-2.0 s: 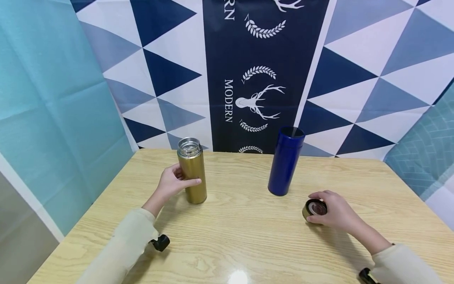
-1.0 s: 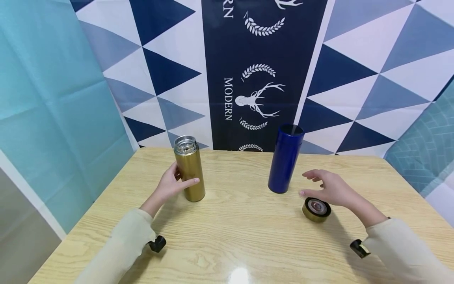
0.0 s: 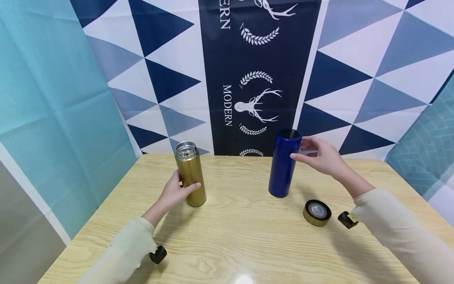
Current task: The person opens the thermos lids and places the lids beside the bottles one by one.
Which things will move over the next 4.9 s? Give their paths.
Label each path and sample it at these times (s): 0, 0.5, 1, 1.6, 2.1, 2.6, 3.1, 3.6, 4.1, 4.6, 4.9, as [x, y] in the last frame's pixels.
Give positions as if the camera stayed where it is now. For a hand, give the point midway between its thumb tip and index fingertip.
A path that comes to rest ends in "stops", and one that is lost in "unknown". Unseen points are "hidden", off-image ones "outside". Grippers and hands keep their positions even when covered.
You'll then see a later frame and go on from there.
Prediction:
blue thermos bottle: [284, 167] [283, 167] [283, 168] [282, 169] [278, 173] [273, 180] [264, 191] [256, 198] [253, 202] [249, 209] [247, 208]
blue thermos lid with black top: [289, 137] [288, 137] [288, 138] [287, 140] [278, 146] [266, 160] [258, 168] [255, 168] [256, 168] [251, 174] [248, 173]
left hand: [199, 177] [195, 191] [196, 197] [213, 198] [240, 204] [252, 199] [256, 193] [261, 190] [266, 196] [262, 202] [260, 201]
right hand: [303, 147] [301, 141] [294, 141] [289, 143] [280, 150] [270, 163] [262, 170] [259, 171] [260, 171] [255, 177] [253, 177]

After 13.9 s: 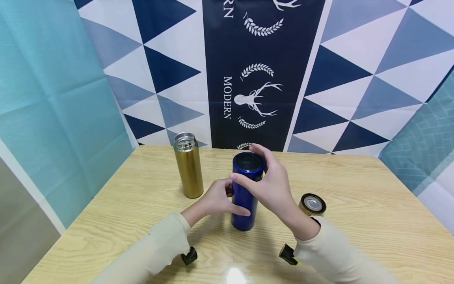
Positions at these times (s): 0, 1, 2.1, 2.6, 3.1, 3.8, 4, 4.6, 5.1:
right hand: [250, 160] [248, 165] [248, 167] [248, 168] [249, 170] [250, 169] [250, 169] [250, 171] [247, 167]

